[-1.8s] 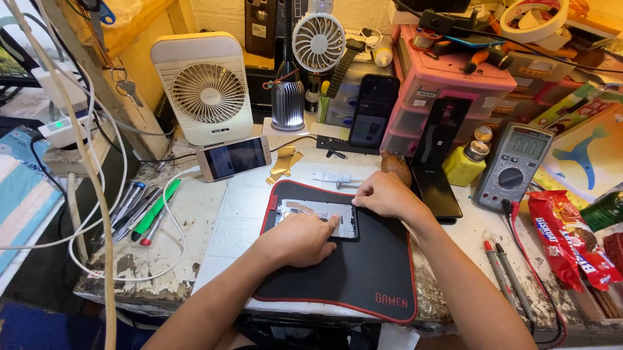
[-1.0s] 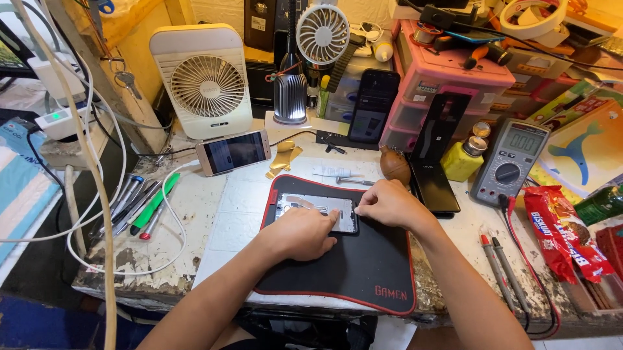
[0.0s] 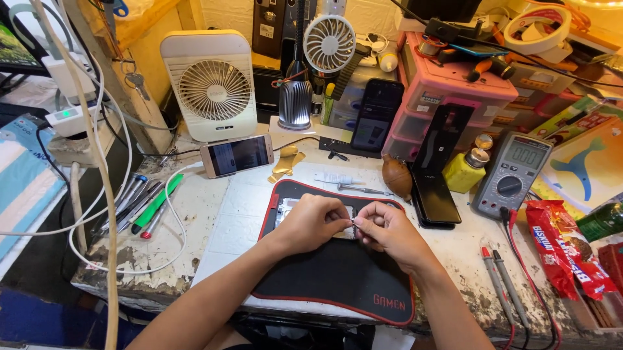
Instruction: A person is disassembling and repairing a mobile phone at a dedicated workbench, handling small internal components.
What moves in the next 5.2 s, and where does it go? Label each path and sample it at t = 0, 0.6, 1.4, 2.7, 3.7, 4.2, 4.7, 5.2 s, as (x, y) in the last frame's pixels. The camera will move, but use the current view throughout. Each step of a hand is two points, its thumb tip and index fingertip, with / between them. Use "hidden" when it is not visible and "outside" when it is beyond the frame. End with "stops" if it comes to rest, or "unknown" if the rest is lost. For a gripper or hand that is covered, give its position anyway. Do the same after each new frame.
opened smartphone with exposed internals: (316, 219) (316, 219) (316, 219) (327, 218) (329, 223) stops
tiny phone component: (352, 223) (352, 216) (335, 188) (295, 200) hidden hidden hidden hidden
left hand: (347, 223)/(348, 220) (349, 217)/(348, 225) (336, 203)/(321, 194) (287, 198)/(285, 206) (294, 208)/(288, 213) (297, 211)/(293, 214) (291, 210)/(288, 214) (296, 209)/(293, 213)
right hand: (356, 220)/(355, 221) (353, 212)/(354, 211) (340, 179)/(347, 178) (339, 231)/(321, 220) (339, 240)/(324, 229) (333, 245)/(325, 230) (326, 220)/(315, 205) (324, 216)/(311, 205)

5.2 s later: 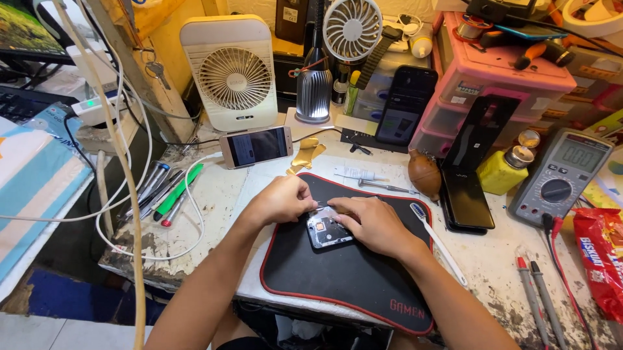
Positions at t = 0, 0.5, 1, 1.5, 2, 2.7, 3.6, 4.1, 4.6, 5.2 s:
left hand: (311, 205)/(308, 209) (305, 207)/(302, 210) (310, 203)/(308, 207) (310, 202)/(308, 206) (311, 203)/(308, 207) (321, 206)/(319, 206) (317, 218)/(305, 206) stops
right hand: (339, 215)/(327, 202) (340, 216)/(329, 202) (340, 215)/(330, 201) (342, 215)/(331, 201) (343, 217)/(332, 201) (343, 217)/(342, 200) (324, 207)/(332, 205) stops

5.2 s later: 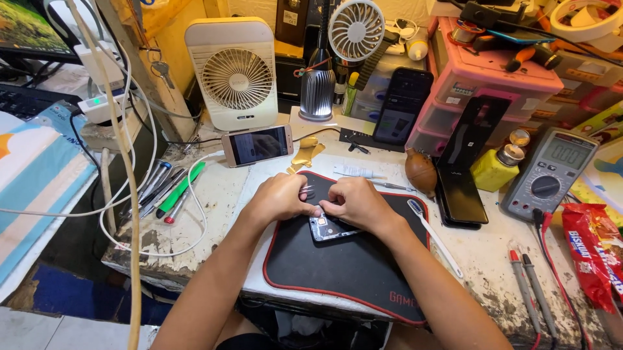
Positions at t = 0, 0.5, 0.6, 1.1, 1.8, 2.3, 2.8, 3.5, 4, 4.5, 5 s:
right hand: (323, 204)/(334, 203) (327, 204)/(334, 205) (327, 203)/(334, 203) (329, 204)/(335, 204) (327, 203)/(335, 204) (329, 205)/(337, 206) (326, 204)/(335, 201) (336, 202)/(346, 198) (323, 204)/(335, 199) (336, 201)/(346, 195) (327, 204)/(336, 197)

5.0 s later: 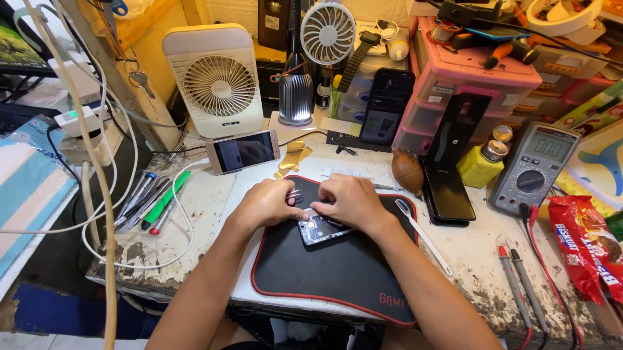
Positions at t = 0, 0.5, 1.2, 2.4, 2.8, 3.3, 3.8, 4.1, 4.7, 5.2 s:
left hand: (306, 219)/(292, 207) (306, 217)/(290, 206) (306, 212)/(289, 205) (316, 203)/(305, 186) (305, 193)/(293, 183) (298, 184)/(292, 192) (313, 208)/(313, 202) stops
right hand: (315, 206)/(324, 199) (321, 204)/(327, 196) (348, 191)/(352, 188) (362, 207)/(366, 188) (360, 208)/(366, 189) (362, 208)/(365, 188) (358, 202)/(355, 202) (354, 200)/(354, 202) (370, 183)/(372, 196) (355, 202)/(352, 201)

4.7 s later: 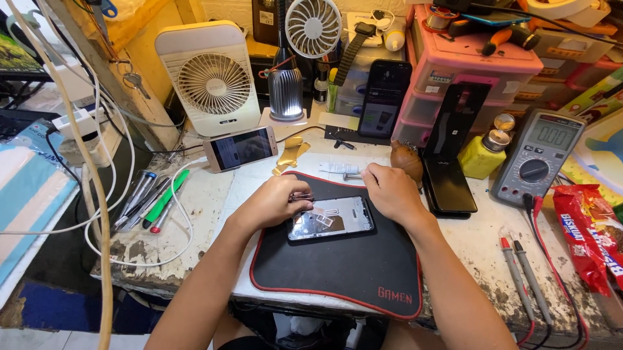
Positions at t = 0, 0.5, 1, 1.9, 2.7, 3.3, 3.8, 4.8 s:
opened smartphone with exposed internals: (331, 219) (330, 220) (331, 219) (331, 219) (328, 221) (328, 222) (328, 223) (310, 224)
left hand: (311, 205)/(312, 198) (311, 205)/(312, 198) (311, 204)/(312, 197) (310, 204)/(312, 196) (309, 205)/(309, 198) (309, 206)/(306, 199) (309, 206)/(306, 200) (308, 211)/(295, 203)
right hand: (368, 178)/(370, 190) (353, 196)/(351, 196) (357, 193)/(353, 196) (363, 180)/(360, 187) (381, 197)/(358, 200) (382, 199)/(359, 199) (381, 198)/(359, 200) (335, 191)/(330, 187)

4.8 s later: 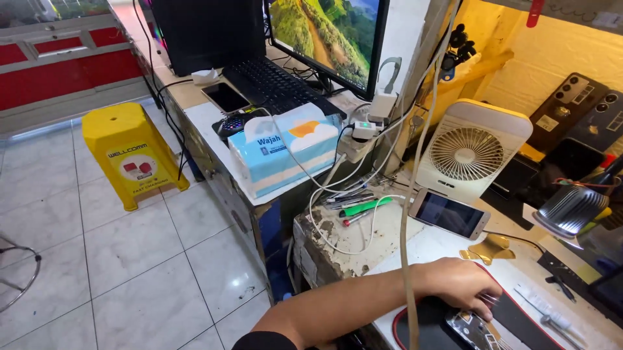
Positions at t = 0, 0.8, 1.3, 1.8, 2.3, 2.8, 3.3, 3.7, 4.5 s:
opened smartphone with exposed internals: (479, 333) outside outside (533, 348) (537, 338) (534, 336) (529, 330) (532, 328) (531, 333)
left hand: (488, 320)/(476, 301) (492, 328)/(484, 309) (498, 324)/(490, 310) (522, 333)/(507, 313) (522, 319)/(520, 307) (522, 320)/(521, 306) (523, 324)/(514, 307) (528, 326)/(529, 315) (514, 328)/(518, 319)
right hand: (513, 326)/(507, 316) outside outside outside outside outside outside (539, 341)/(537, 326) (538, 346)/(535, 333)

